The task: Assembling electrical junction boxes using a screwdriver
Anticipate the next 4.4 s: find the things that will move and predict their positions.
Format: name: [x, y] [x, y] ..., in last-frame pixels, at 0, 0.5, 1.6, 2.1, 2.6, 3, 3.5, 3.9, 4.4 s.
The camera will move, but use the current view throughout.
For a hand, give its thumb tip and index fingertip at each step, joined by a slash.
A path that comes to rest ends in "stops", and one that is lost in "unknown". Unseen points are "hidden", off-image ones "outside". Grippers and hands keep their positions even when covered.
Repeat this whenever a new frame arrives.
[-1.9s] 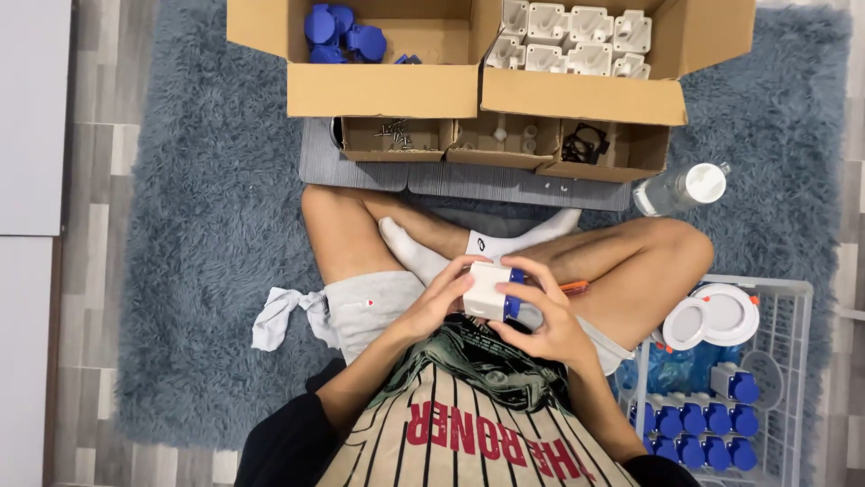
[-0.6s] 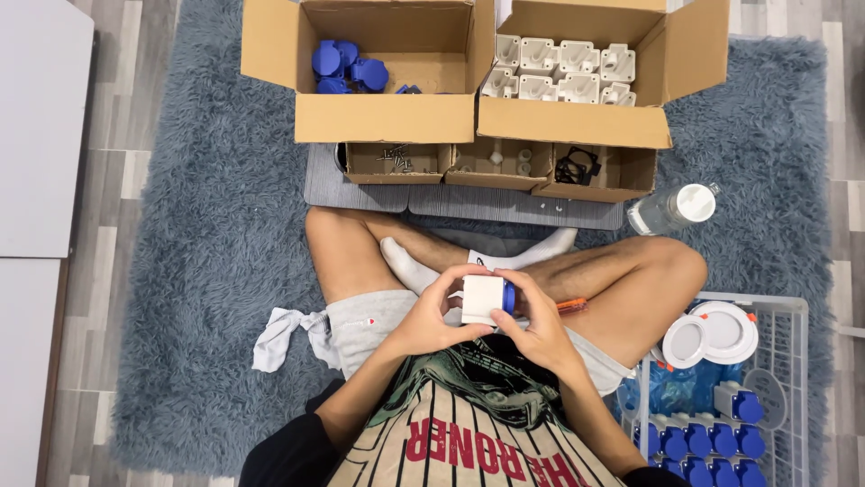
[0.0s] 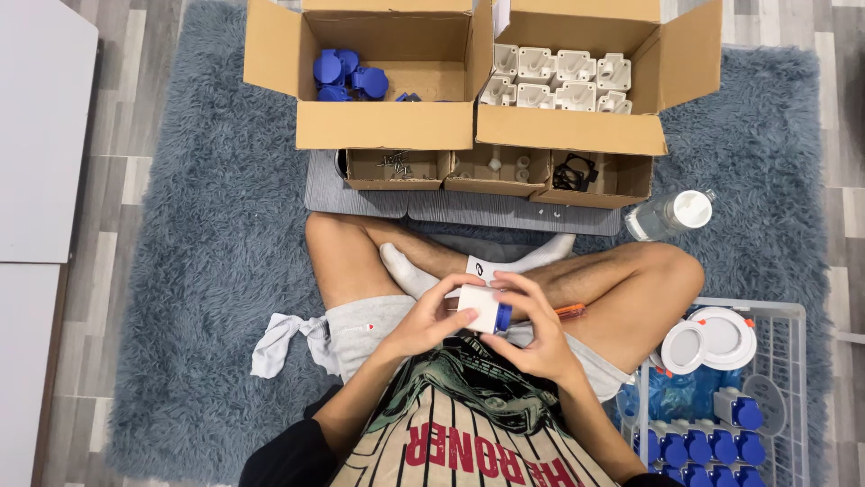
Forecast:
left hand: [474, 314]/[481, 282] [489, 337]/[491, 299] [491, 340]/[489, 273] [486, 323]/[483, 270] [483, 315]/[483, 269] [492, 328]/[489, 279] [492, 333]/[487, 271] [487, 320]/[482, 267] [484, 319]/[483, 268]
right hand: [483, 334]/[493, 295] [497, 316]/[500, 274] [500, 318]/[506, 273] [497, 321]/[503, 269] [494, 325]/[504, 279] [505, 309]/[506, 265] [497, 322]/[508, 276] [493, 325]/[505, 283] [492, 327]/[502, 290]

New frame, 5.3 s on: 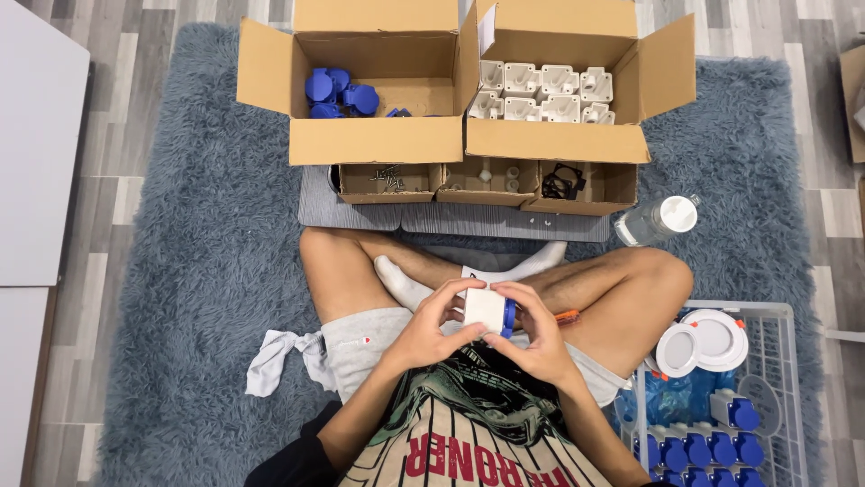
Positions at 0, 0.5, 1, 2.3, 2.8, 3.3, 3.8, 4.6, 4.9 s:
assembled white junction box with blue cap: [489, 313] [493, 309] [515, 303] [719, 402] [722, 416] stops
left hand: [484, 330]/[482, 281] [486, 334]/[485, 290] [501, 332]/[503, 290] [449, 289]/[439, 266] [434, 252]/[431, 234] [376, 78]/[356, 53] [356, 68]/[326, 42] [345, 73]/[330, 55] [344, 72]/[328, 52]
right hand: [485, 339]/[497, 289] [500, 314]/[496, 284] [509, 315]/[510, 280] [704, 405]/[719, 392] [723, 319]/[733, 311] [599, 261]/[609, 257] stops

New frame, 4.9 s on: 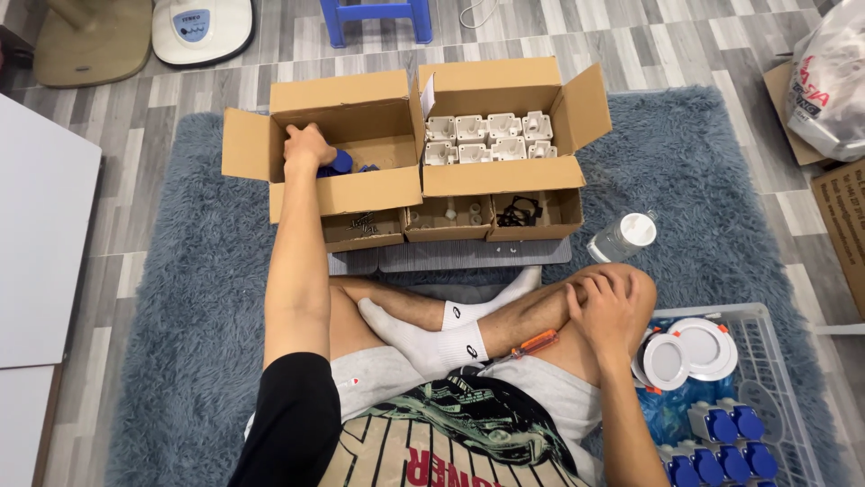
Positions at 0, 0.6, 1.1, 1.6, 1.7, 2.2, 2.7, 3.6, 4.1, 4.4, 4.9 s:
blue flip-cap socket: hidden [325, 136] [332, 142] [390, 279] [404, 288] [433, 284] [441, 281] [444, 282] [449, 273] stops
black rubber gasket: hidden hidden hidden hidden hidden hidden hidden [539, 228] [477, 272] [444, 302] [436, 284]
left hand: [331, 150]/[317, 136] [325, 140]/[317, 127] [338, 149]/[327, 125] [379, 288]/[386, 256] [397, 296]/[399, 262] [439, 305]/[429, 267] [437, 301]/[437, 269] [439, 298]/[440, 268] [442, 305]/[435, 279] [431, 309]/[435, 303] [423, 293]/[425, 288]
right hand: [570, 281]/[578, 281] [570, 280]/[577, 280] [572, 275]/[580, 274] [545, 243]/[543, 233] [529, 236]/[528, 228] [499, 215]/[512, 217] [502, 232]/[525, 216] [533, 229]/[529, 223] [495, 276]/[490, 270] [459, 301]/[453, 295] [449, 292]/[447, 287]

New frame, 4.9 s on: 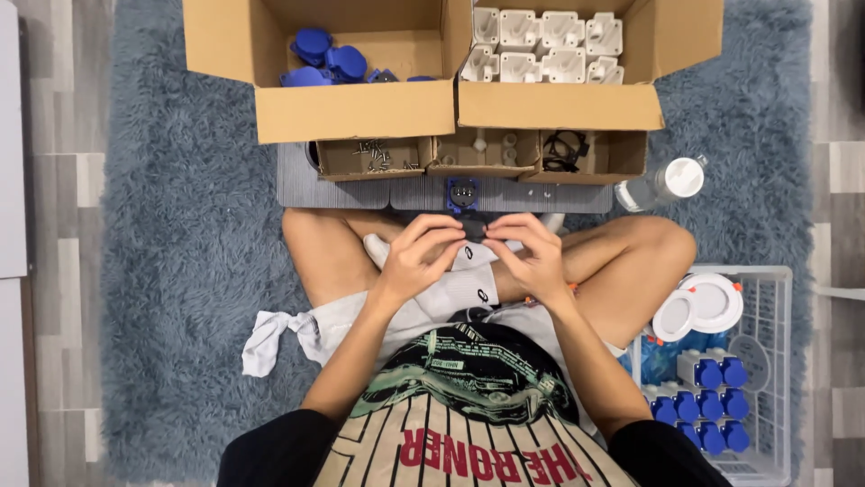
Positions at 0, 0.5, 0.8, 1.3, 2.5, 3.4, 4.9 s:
black rubber gasket: [474, 231] [472, 219] [477, 219] [480, 227] [466, 190] stops
left hand: [459, 240]/[463, 237] [455, 213]/[458, 208] [461, 232]/[473, 226] [459, 233]/[466, 235] [450, 192]/[457, 193] [455, 200]/[457, 201] [472, 216]/[451, 176]
right hand: [487, 240]/[486, 235] [487, 215]/[487, 212] [493, 213]/[492, 206] [493, 216]/[494, 204] [481, 194]/[477, 192] [478, 199]/[478, 199] [479, 201]/[477, 202]

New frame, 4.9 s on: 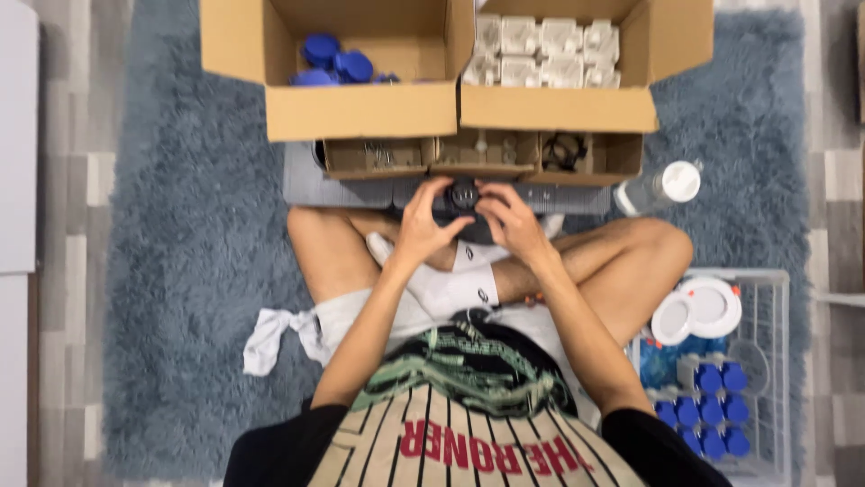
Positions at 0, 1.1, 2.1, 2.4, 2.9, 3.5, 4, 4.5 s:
blue flip-cap socket: [462, 198] [461, 197] [458, 208] [441, 215] [434, 222] [425, 230] [415, 232] [437, 249]
black rubber gasket: [462, 196] [461, 196] [457, 209] [440, 216] [435, 222] [423, 232] [416, 234] hidden
white plastic junction box housing: [601, 41] [601, 41] [599, 51] [606, 46] [606, 80] [493, 258] [480, 261] [466, 274]
left hand: [471, 219]/[451, 180] [469, 217]/[447, 180] [467, 231]/[443, 190] [462, 236]/[434, 195] [450, 244]/[420, 200] [432, 256]/[421, 208] [432, 256]/[416, 212] [453, 279]/[435, 229]
right hand: [478, 205]/[477, 205] [558, 113]/[553, 108] [603, 65]/[607, 56] [602, 64]/[609, 57] [622, 86]/[619, 81] [515, 226]/[476, 227] [493, 291]/[469, 243] [454, 302]/[480, 255]

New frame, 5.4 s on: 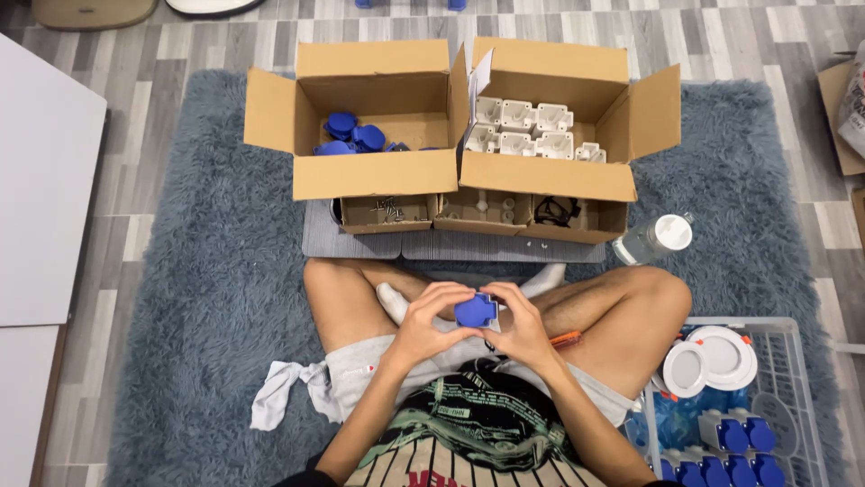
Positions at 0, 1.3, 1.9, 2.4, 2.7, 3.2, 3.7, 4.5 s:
blue flip-cap socket: [474, 311] [451, 316] [435, 312] [433, 312] [435, 310] [428, 305] [429, 304] [435, 307]
white plastic junction box housing: [487, 315] [454, 299] [443, 297] stops
small white plastic plug: hidden hidden hidden hidden hidden [477, 272] [467, 300] [465, 300]
left hand: [479, 332]/[472, 298] [467, 314]/[456, 286] [440, 300]/[447, 284] [443, 301]/[450, 284] [443, 300]/[451, 283] [432, 290]/[441, 277] [433, 288]/[441, 275] [447, 297]/[450, 282]
right hand: [473, 331]/[482, 291] [471, 320]/[470, 280] [467, 219]/[472, 208] [461, 203]/[476, 205] [463, 204]/[472, 201] [477, 279]/[473, 265] [466, 309]/[463, 291] [467, 308]/[467, 298]

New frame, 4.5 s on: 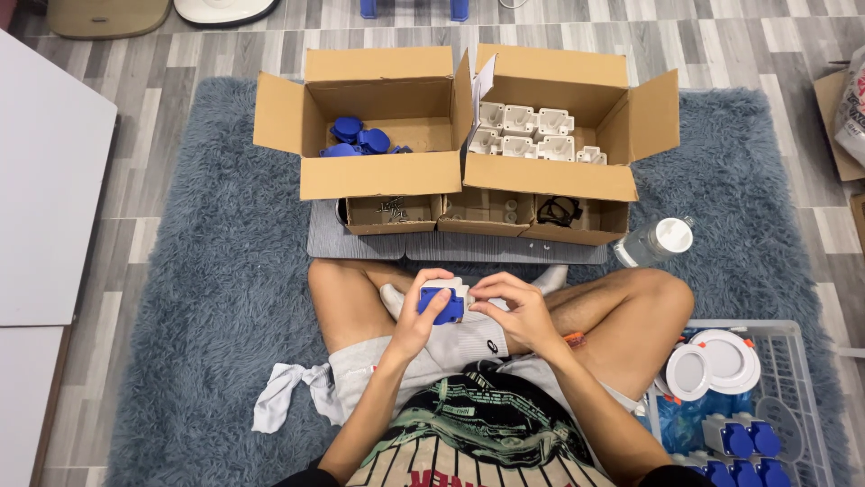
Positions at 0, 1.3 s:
blue flip-cap socket: [441, 304] [477, 336]
white plastic junction box housing: [449, 289] [478, 316]
left hand: [453, 294]/[456, 280] [499, 344]/[496, 307]
right hand: [472, 306]/[472, 296] [488, 285]/[472, 309]

